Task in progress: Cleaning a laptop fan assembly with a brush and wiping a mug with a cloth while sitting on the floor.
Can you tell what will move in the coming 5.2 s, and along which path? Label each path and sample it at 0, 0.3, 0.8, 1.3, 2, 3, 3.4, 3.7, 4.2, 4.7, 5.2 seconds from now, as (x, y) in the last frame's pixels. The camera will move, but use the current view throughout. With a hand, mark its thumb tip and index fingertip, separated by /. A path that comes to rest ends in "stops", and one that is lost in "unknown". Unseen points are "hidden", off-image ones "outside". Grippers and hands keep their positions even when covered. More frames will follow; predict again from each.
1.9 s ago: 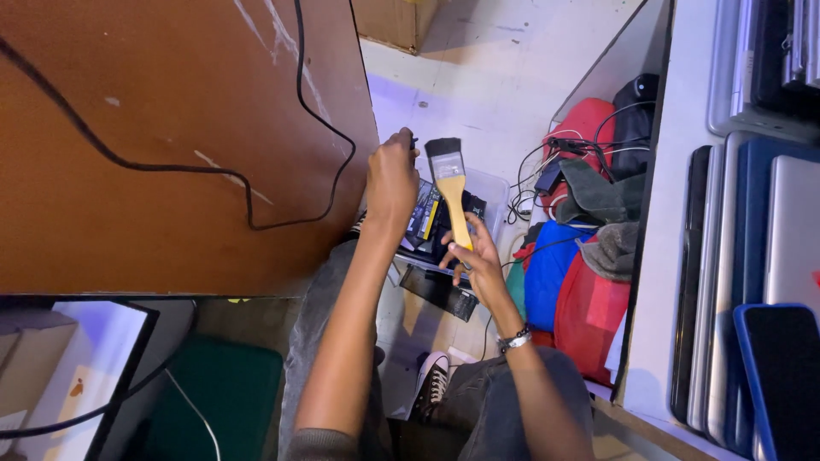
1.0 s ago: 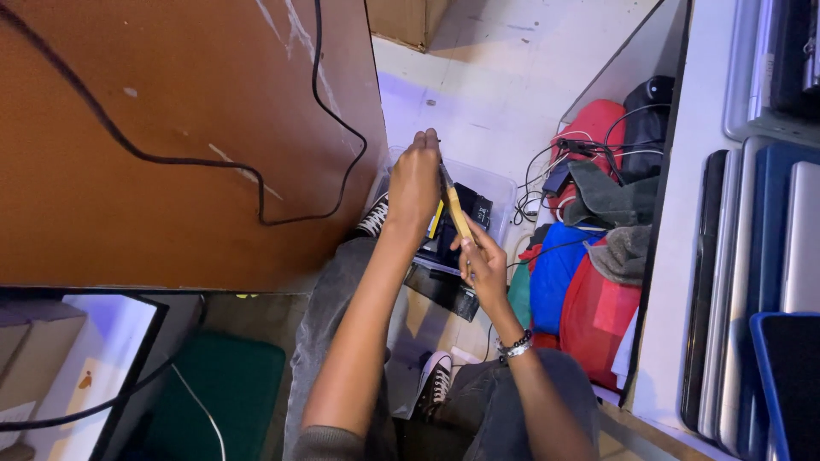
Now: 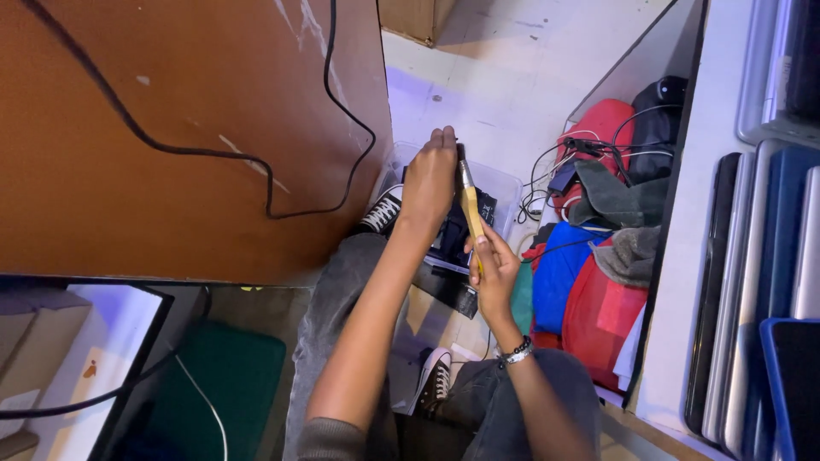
left hand: (443, 154)/(446, 128) (449, 153)/(445, 125) (448, 158)/(449, 136) (454, 154)/(450, 129) (452, 152)/(451, 131) (465, 150)/(457, 129) stops

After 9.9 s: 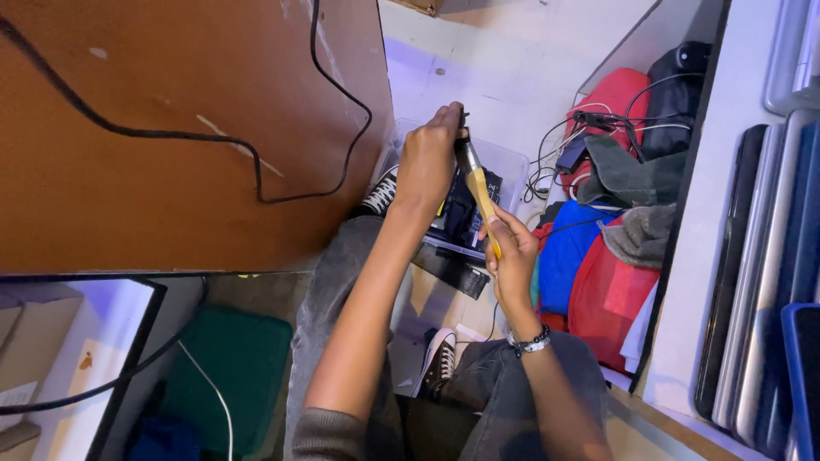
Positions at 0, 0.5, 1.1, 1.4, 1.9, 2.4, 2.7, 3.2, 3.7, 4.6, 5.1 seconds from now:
yellow-handled paintbrush: (478, 184) (477, 180) (506, 174) (470, 188) (511, 174) (477, 179) (479, 180) stops
long black laptop battery: (461, 127) (459, 124) (451, 121) (448, 123) (443, 122) (450, 126) (449, 128) (454, 130) stops
left hand: (466, 130)/(460, 103) (460, 129)/(458, 104) (454, 128)/(445, 106) (450, 129)/(440, 104) (445, 129)/(436, 112) (451, 132)/(443, 114) (448, 133)/(444, 115) (453, 137)/(448, 113) (452, 136)/(447, 113) (449, 137)/(448, 111) (455, 141)/(451, 112)
right hand: (494, 220)/(492, 203) (494, 219)/(491, 201) (520, 210)/(517, 196) (492, 218)/(485, 203) (519, 209)/(518, 197) (497, 214)/(493, 195) (497, 218)/(495, 197) (490, 218)/(486, 200) stops

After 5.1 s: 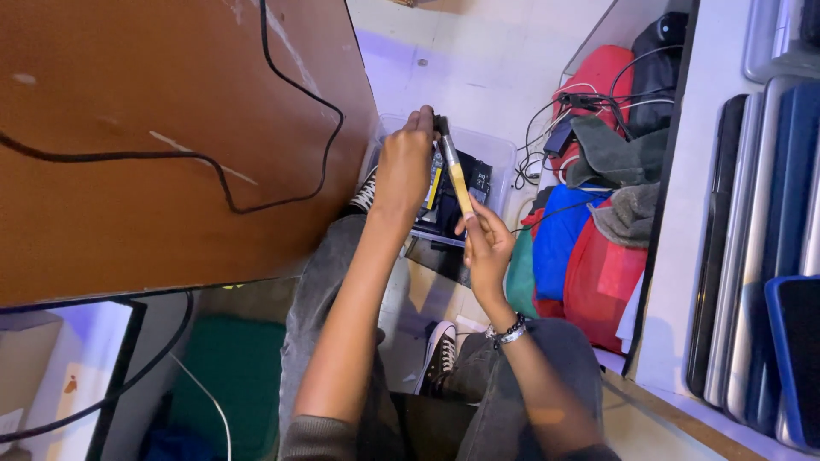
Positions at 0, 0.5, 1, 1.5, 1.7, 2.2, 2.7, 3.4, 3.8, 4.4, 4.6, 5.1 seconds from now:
yellow-handled paintbrush: (459, 181) (461, 181) (458, 181) (461, 178) (461, 179) (459, 177) (453, 179) (459, 179) (478, 176) (513, 188) (522, 181) (518, 168)
long black laptop battery: (434, 128) (434, 124) (434, 126) (434, 127) (436, 126) (435, 125) (431, 124) (433, 125) (423, 119) (447, 139) (439, 142) (439, 136)
left hand: (433, 137)/(427, 108) (430, 130)/(427, 105) (431, 132)/(424, 105) (435, 134)/(428, 102) (432, 136)/(428, 104) (434, 132)/(427, 104) (432, 130)/(424, 105) (429, 135)/(425, 104) (427, 126)/(418, 105) (403, 96)/(394, 78) stops
right hand: (470, 216)/(471, 198) (477, 217)/(475, 198) (475, 216)/(474, 197) (477, 217)/(477, 195) (475, 218)/(475, 197) (473, 214)/(473, 194) (471, 217)/(471, 197) (477, 215)/(477, 195) (493, 204)/(494, 192) (506, 207)/(504, 202) (515, 199)/(509, 191) (510, 197)/(506, 184)

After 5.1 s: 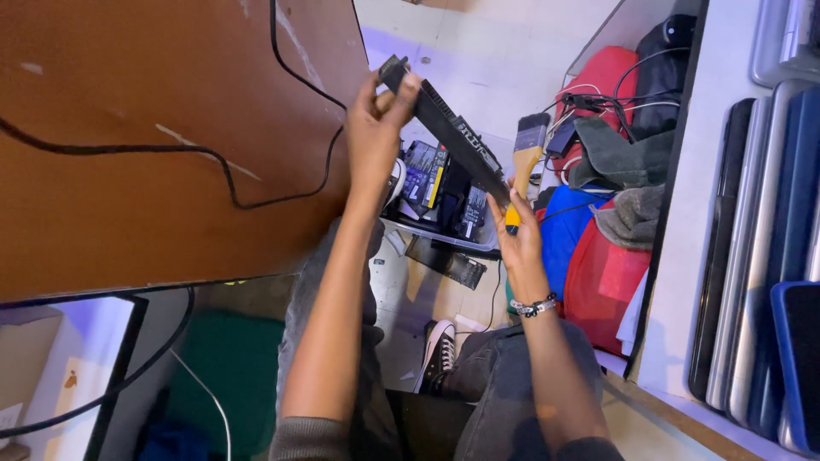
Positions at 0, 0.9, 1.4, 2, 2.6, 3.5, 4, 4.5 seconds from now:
yellow-handled paintbrush: (524, 166) (491, 159) (452, 174) (460, 175) (460, 175) (468, 172) (481, 165) (481, 164)
long black laptop battery: (447, 131) (393, 78) (359, 71) (370, 74) (346, 72) (431, 92) (390, 128) (382, 140)
left hand: (412, 85)/(404, 70) (415, 104)/(390, 77) (390, 93)/(350, 73) (396, 95)/(363, 76) (375, 96)/(336, 58) (427, 129)/(412, 89) (403, 123)/(414, 91) (409, 130)/(417, 107)
right hand: (515, 195)/(511, 182) (485, 203)/(482, 175) (470, 212)/(469, 184) (474, 208)/(476, 186) (482, 212)/(479, 189) (490, 217)/(486, 192) (492, 207)/(499, 186) (487, 204)/(492, 186)

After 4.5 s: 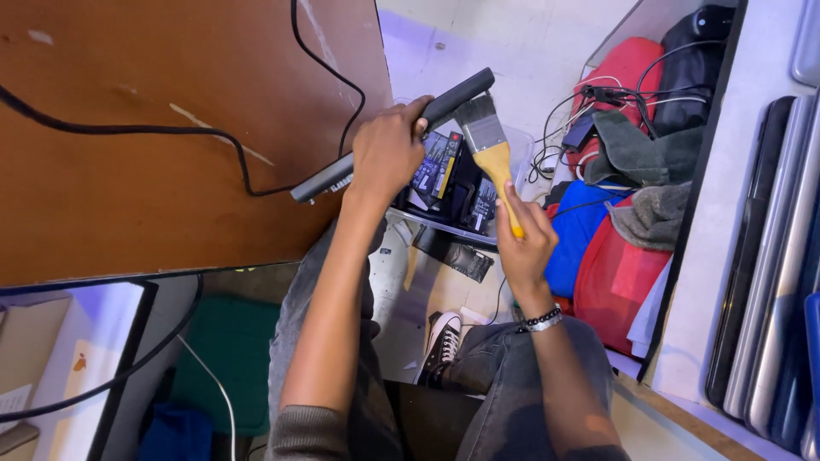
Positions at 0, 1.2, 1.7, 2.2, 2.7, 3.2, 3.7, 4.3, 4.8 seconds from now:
yellow-handled paintbrush: (495, 161) (474, 167) (451, 179) (461, 173) (464, 166) (501, 153) (496, 158) (482, 166) (454, 180)
long black laptop battery: (393, 134) (380, 139) (371, 143) (373, 141) (383, 141) (389, 143) (393, 143) (399, 143) (377, 140)
left hand: (422, 125)/(430, 101) (417, 129)/(418, 102) (415, 144)/(410, 108) (411, 138)/(410, 104) (416, 130)/(416, 102) (422, 133)/(424, 109) (426, 145)/(425, 107) (430, 136)/(427, 103) (420, 142)/(416, 103)
right hand: (499, 203)/(506, 185) (485, 205)/(489, 194) (468, 217)/(470, 204) (477, 207)/(478, 197) (480, 201)/(482, 183) (510, 187)/(515, 172) (506, 193)/(513, 183) (490, 204)/(499, 195) (465, 217)/(469, 206)

